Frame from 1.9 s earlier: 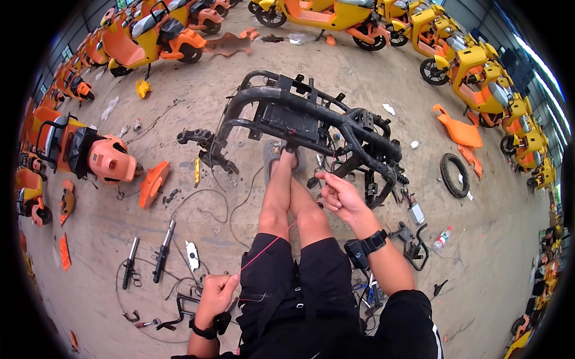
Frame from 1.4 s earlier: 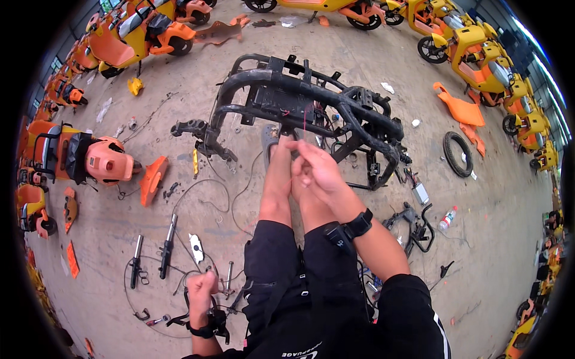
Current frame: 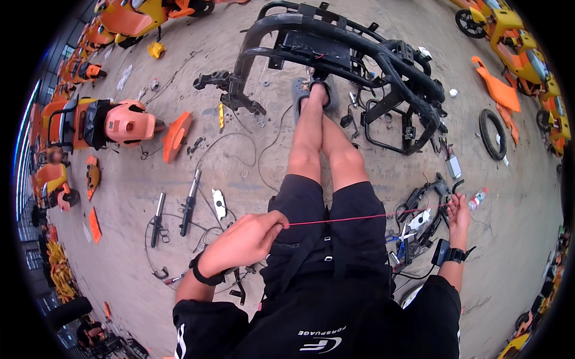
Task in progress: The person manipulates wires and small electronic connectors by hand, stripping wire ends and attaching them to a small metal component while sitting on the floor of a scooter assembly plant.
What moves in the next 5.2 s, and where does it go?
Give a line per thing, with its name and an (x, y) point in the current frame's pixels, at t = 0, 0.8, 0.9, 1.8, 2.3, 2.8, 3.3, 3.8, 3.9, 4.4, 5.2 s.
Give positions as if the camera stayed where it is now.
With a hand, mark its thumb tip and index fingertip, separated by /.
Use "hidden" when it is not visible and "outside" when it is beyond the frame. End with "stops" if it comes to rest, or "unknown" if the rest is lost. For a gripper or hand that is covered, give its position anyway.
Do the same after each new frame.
thin red wire: (359, 218) (321, 235) (320, 241) (311, 266) (308, 276) (309, 265) (302, 272) (307, 265) (308, 265) (317, 258) (392, 171)
left hand: (280, 228)/(285, 225) (305, 238)/(307, 234) (307, 244)/(307, 239) (288, 263)/(292, 265) (295, 275)/(262, 284) (273, 262)/(256, 274) (292, 262)/(263, 277) (290, 256)/(269, 271) (289, 254)/(268, 271) (286, 247)/(261, 259) (326, 136)/(319, 145)
right hand: (464, 195)/(457, 193) (318, 251)/(316, 230) (314, 252)/(320, 235) (316, 278)/(339, 261) (313, 287)/(339, 270) (318, 276)/(345, 264) (303, 293)/(319, 264) (305, 279)/(333, 265) (305, 279)/(334, 265) (324, 273)/(338, 259) (400, 176)/(400, 174)

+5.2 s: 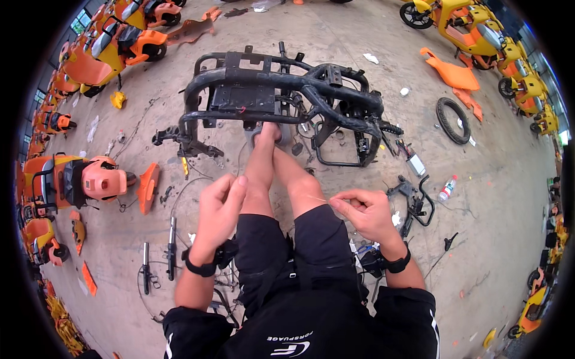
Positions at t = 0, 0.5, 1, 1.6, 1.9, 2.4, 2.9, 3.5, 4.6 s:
thin red wire: (327, 201) (320, 171) (308, 117) (305, 126) (309, 134) (307, 137) (308, 139) (306, 133) (298, 129)
left hand: (254, 188)/(251, 196) (313, 179)/(311, 179) (297, 117)/(296, 118) (295, 128)/(294, 128) (303, 130)/(303, 129) (303, 128)/(305, 128) (301, 129)/(307, 130) (302, 128)/(306, 130) (292, 129)/(289, 127)
right hand: (334, 204)/(336, 201) (329, 179)/(326, 175) (319, 116)/(321, 115) (314, 127)/(315, 126) (313, 136)/(311, 138) (304, 144)/(303, 144) (304, 145)/(304, 146) (314, 129)/(306, 131) (305, 125)/(302, 130)

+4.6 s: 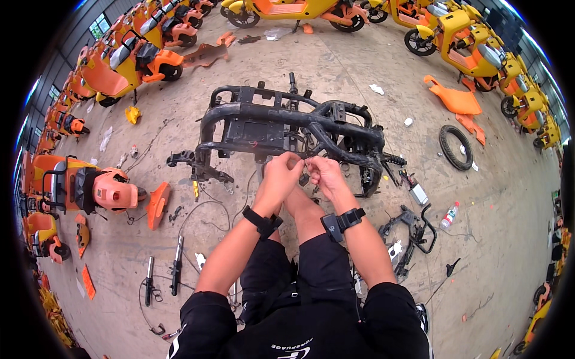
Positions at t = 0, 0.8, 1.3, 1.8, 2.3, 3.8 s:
thin red wire: (305, 162) (308, 162) (312, 157) (311, 162) (306, 159) (316, 159)
left hand: (299, 162)/(297, 160) (305, 159)/(302, 152) stops
right hand: (311, 158)/(309, 163) (316, 159)/(320, 157) (317, 156)/(319, 155) (323, 164)/(314, 165) (313, 159)/(311, 160) (323, 163)/(327, 153)

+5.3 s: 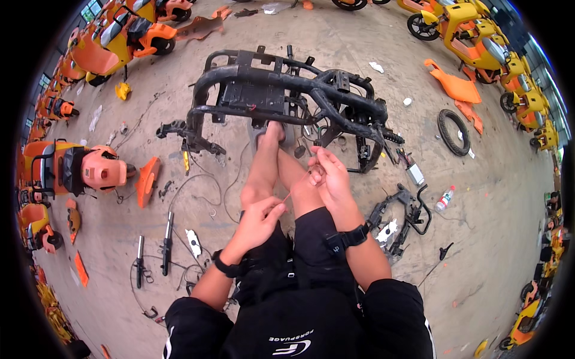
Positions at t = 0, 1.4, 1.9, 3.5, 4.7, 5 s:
thin red wire: (290, 193) (287, 256) (282, 261) (300, 248) (306, 261) (305, 257)
left hand: (283, 207)/(285, 210) (287, 257)/(287, 255) (288, 260)/(285, 258) (298, 256)/(294, 250) (303, 268)/(284, 272) (296, 267)/(276, 272)
right hand: (321, 151)/(311, 151) (314, 239)/(301, 240) (309, 249)/(299, 251) (337, 224)/(330, 228) (336, 236)/(329, 241) (344, 228)/(338, 231)

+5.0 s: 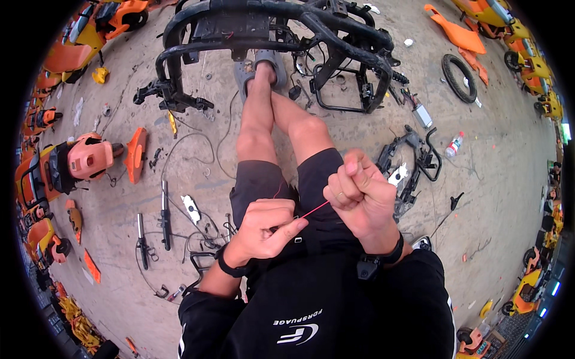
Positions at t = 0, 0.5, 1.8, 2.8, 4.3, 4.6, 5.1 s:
thin red wire: (314, 209) (284, 218) (200, 190) (208, 205) (286, 172) (269, 176) (272, 162)
left hand: (304, 222)/(279, 231) (286, 173)/(278, 193) (94, 181)/(101, 179) (93, 193)/(98, 192) (284, 183)/(295, 163) (206, 152)/(220, 140) (127, 216)/(128, 208)
right hand: (363, 166)/(356, 171) (401, 107)/(381, 89) (254, 179)/(282, 199) (264, 198)/(293, 215) (284, 194)/(273, 197) (296, 189)/(292, 187) (339, 144)/(336, 142)

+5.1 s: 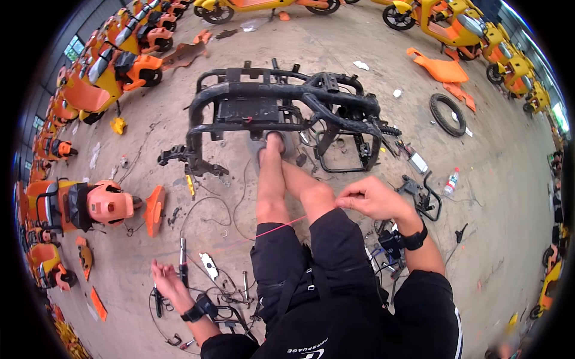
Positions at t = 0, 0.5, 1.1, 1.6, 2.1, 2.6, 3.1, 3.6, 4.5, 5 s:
thin red wire: (287, 223) (289, 262) (311, 188) (312, 121) (308, 137) (307, 146) (300, 140) (306, 135) (310, 136) (314, 130)
left hand: (151, 265)/(151, 258) (179, 294)/(169, 293) (311, 196)/(311, 190) (300, 121)/(298, 122) (307, 147)/(307, 143) (307, 157)/(306, 154) (287, 146)/(293, 144) (299, 136)/(310, 136) (305, 132)/(309, 136) (306, 129)/(310, 133)
right hand: (339, 205)/(337, 203) (323, 236)/(322, 235) (315, 191)/(310, 191) (320, 114)/(319, 116) (313, 135)/(315, 134) (315, 136)/(313, 137) (306, 137)/(304, 139) (307, 138)/(305, 142) (317, 138)/(317, 141) (322, 131)/(326, 130)

